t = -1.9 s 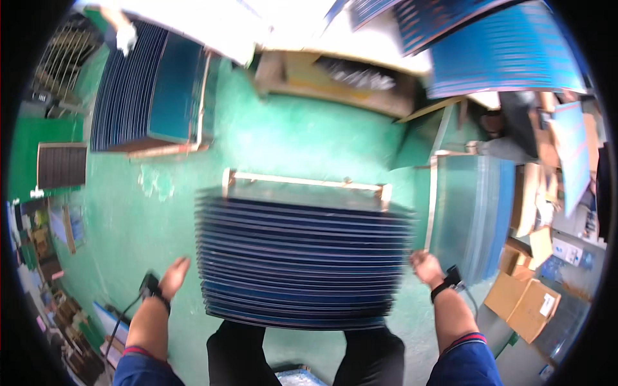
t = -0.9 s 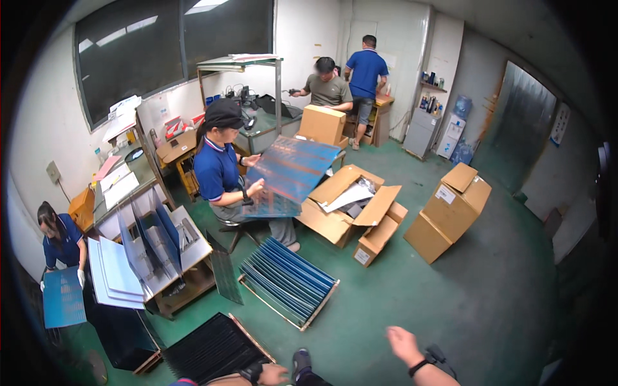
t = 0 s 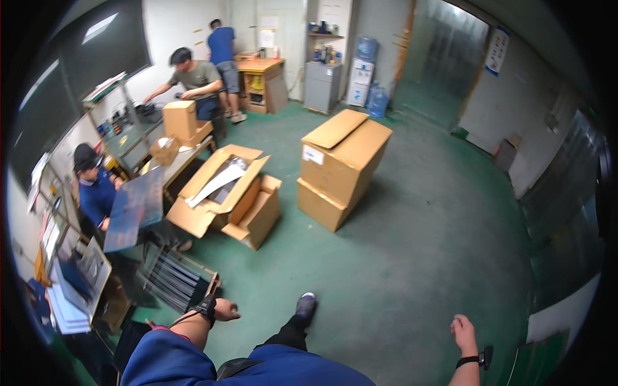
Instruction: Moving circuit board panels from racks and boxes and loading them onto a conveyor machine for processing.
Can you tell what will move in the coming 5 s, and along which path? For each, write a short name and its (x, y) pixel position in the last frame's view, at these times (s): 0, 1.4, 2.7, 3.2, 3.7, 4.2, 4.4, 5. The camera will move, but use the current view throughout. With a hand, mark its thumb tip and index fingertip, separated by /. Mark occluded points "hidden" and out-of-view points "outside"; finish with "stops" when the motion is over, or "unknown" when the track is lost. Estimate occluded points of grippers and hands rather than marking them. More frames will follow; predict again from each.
large taped cardboard box: (345, 152) (345, 152) (347, 154) (349, 135) (347, 146) (350, 145) (348, 150) (342, 154)
left hand: (244, 312)/(238, 309) (347, 155)/(335, 154) (338, 158)/(328, 161) (320, 123)/(308, 115) (317, 128)/(307, 121) (334, 123)/(327, 112) (353, 147)/(342, 143) (360, 157)/(348, 154)
right hand: (460, 322)/(459, 319) (479, 211)/(477, 214) (375, 129)/(371, 126) (357, 93)/(351, 88) (356, 134)/(353, 134) (379, 130)/(371, 127) (398, 135)/(393, 134) (431, 152)/(427, 152)

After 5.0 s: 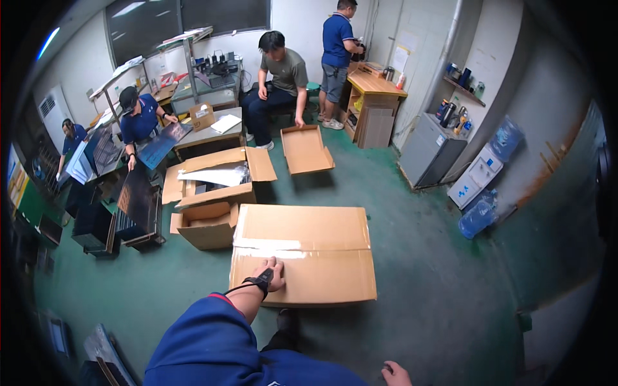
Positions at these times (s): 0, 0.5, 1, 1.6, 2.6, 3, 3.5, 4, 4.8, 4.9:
left hand: (282, 281)/(280, 263) (369, 385)/(373, 379) (431, 371)/(431, 365) outside unknown
right hand: (383, 370)/(385, 362) outside unknown

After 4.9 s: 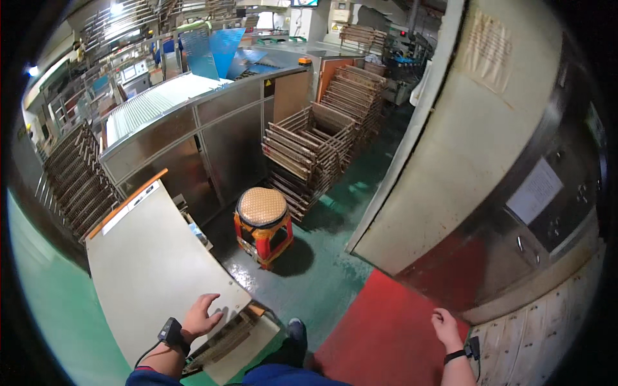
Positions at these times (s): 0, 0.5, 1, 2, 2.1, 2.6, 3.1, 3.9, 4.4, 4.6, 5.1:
slotted metal panel rack: (311, 133) (311, 133) (311, 133) (309, 136) (308, 137) (309, 138) (306, 140) (281, 107) (221, 150) (209, 177) (170, 238)
left hand: (221, 315)/(217, 297) (278, 240)/(275, 232) (292, 223)/(287, 222) (286, 156)/(282, 160) (287, 157)/(282, 162) (286, 158)/(281, 157) (280, 162)/(277, 160) (250, 122)/(246, 121) (203, 203)/(196, 197) (214, 236)/(204, 232) (191, 303)/(185, 301)
right hand: (435, 318)/(437, 311) (418, 325)/(418, 328) (347, 168)/(345, 161) (340, 118)/(344, 118) (339, 118)/(343, 121) (337, 119)/(342, 120) (336, 116)/(339, 119) (319, 74)/(318, 78) (255, 86)/(253, 91) (223, 105)/(221, 109) (160, 160)/(151, 158)

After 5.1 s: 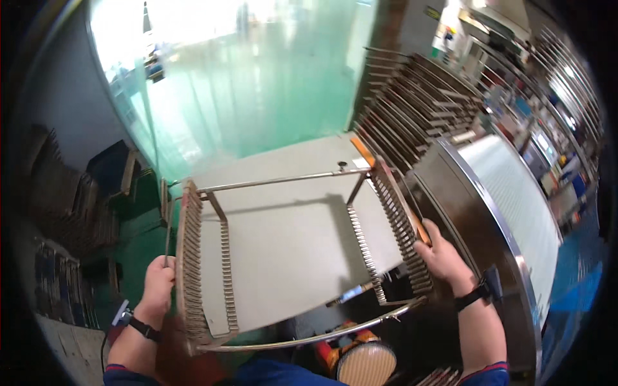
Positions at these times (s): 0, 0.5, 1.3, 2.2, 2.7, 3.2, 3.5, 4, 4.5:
slotted metal panel rack: (295, 259) (298, 250) (309, 229) stops
left hand: (175, 275)/(177, 268) (187, 264)/(188, 255) (127, 296)/(125, 287) (37, 248)/(39, 234) (41, 153)/(46, 144) (72, 145)/(80, 139) (116, 182)/(127, 187) (82, 197)/(113, 192) (189, 275)/(211, 236)
right hand: (419, 245)/(426, 223) (409, 230)/(420, 227) (410, 310)/(441, 291) (157, 152)/(168, 135) (160, 120)/(160, 121) (153, 142)/(163, 139) (94, 192)/(97, 173) outside outside

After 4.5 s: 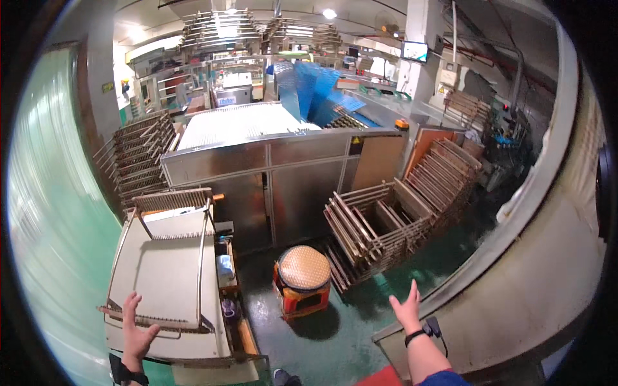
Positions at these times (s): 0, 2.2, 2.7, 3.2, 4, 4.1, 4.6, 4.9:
blue circuit board panel with copper traces: hidden (302, 83) (230, 107) (83, 201) (80, 229) (81, 227) stops
left hand: (160, 330)/(137, 295) (87, 262)/(78, 265) (90, 199)/(82, 204) (83, 272)/(74, 274) (93, 305)/(92, 305) (92, 313)/(88, 318) (91, 306)/(84, 313) (91, 306)/(85, 314)
right hand: (392, 300)/(416, 280) (312, 101)/(315, 104) unknown

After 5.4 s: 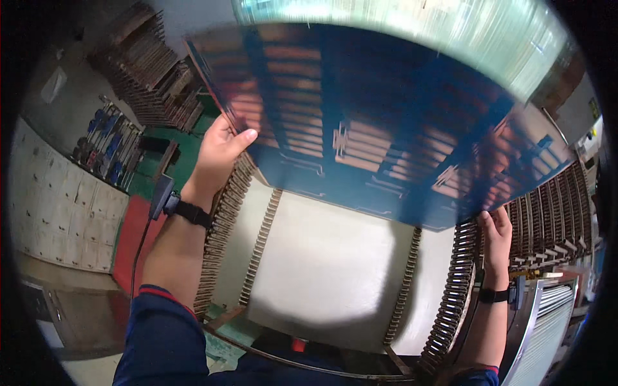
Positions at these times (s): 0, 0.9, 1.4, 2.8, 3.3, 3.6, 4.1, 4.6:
slotted metal panel rack: (333, 275) (333, 275) (333, 275) (343, 232) (362, 187) (324, 212) (322, 269) (329, 261)
blue circuit board panel with copper traces: (372, 130) (368, 139) (366, 142) (369, 171) (338, 243) (338, 248) (357, 178) (352, 191)
left hand: (255, 131)/(257, 107) (251, 124)/(256, 102) (249, 130)/(255, 108) (226, 128)/(213, 104) (202, 162)/(196, 127) (202, 165)/(198, 134) (184, 180)/(146, 145) (200, 193)/(158, 145)
right hand: (485, 212)/(484, 201) (492, 210)/(490, 201) (486, 212)/(484, 208) (506, 254)/(500, 235) (555, 249)/(587, 204) (527, 266)/(522, 250) (523, 243)/(532, 229) (512, 231)/(528, 226)

